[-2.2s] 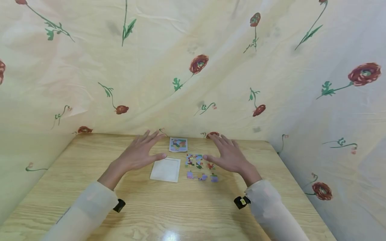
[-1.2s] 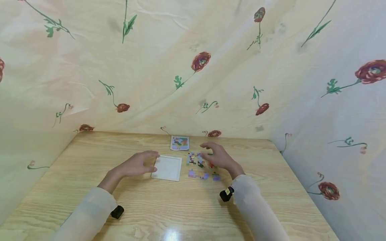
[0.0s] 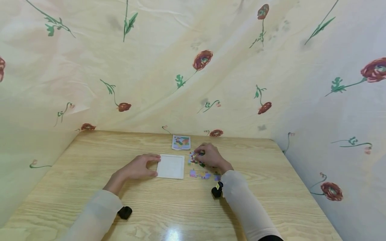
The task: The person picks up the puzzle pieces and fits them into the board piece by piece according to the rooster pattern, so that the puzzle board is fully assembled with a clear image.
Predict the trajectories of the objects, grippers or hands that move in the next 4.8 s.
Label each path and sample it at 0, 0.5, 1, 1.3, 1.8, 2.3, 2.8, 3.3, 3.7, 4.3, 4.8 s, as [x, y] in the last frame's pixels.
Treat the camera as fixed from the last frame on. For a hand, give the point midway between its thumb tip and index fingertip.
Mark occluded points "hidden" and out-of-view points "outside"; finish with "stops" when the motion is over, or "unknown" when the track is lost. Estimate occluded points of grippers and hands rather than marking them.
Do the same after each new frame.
purple corner puzzle piece with red marks: [193, 155] [190, 155] [174, 158] [170, 159] [168, 159] stops
right hand: [200, 155] [197, 155] [183, 158] [178, 159] [176, 158] [173, 158] [182, 155] [203, 149] [210, 152] stops

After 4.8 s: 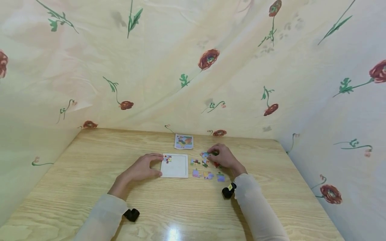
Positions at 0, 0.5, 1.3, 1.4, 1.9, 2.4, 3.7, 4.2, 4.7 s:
light blue edge puzzle piece: [205, 155] [202, 153] [186, 156] [183, 157] [177, 158] stops
right hand: [213, 156] [210, 154] [193, 158] [191, 158] [185, 160] [183, 160] [197, 155] [219, 154] [226, 155]

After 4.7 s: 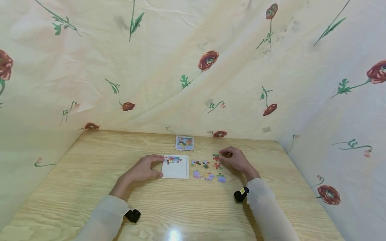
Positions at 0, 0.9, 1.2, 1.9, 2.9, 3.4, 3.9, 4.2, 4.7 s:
green and red corner puzzle piece: [216, 157] [216, 157] [216, 157] [209, 157] [192, 159] [185, 160] stops
right hand: [226, 155] [225, 157] [224, 157] [217, 157] [199, 159] [192, 160] stops

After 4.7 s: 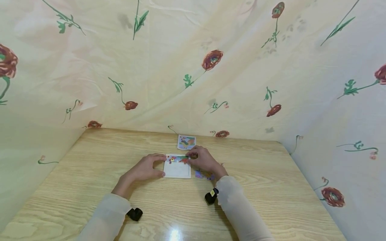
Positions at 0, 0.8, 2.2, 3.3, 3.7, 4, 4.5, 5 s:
yellow, blue and red edge puzzle piece: hidden hidden [198, 163] [187, 162] [177, 163] [173, 164] stops
right hand: [192, 159] [198, 158] [205, 165] [194, 162] [187, 164] [182, 165] [179, 166] [178, 165]

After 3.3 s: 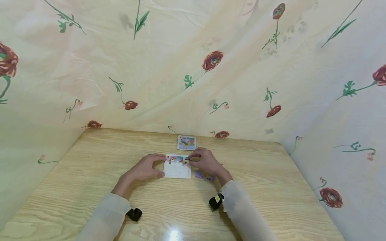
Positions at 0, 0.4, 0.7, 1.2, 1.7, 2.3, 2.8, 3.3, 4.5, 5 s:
yellow, blue and red edge puzzle piece: [186, 163] [177, 163] [172, 164] stops
right hand: [194, 162] [186, 164] [181, 165] [179, 166] [178, 166] [176, 166] [175, 166] [175, 165] [182, 161] [208, 159]

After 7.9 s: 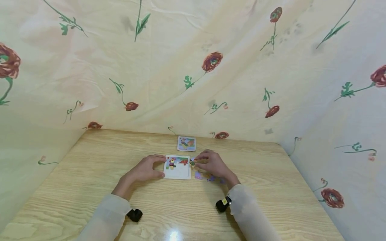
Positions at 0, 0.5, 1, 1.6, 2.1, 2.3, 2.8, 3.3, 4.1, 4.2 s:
dark green and blue center puzzle piece: [192, 162] [184, 164] [179, 166] stops
right hand: [201, 164] [193, 165] [188, 167] [186, 167] [185, 167] [184, 167] [183, 167] [188, 164] [223, 163] [225, 164]

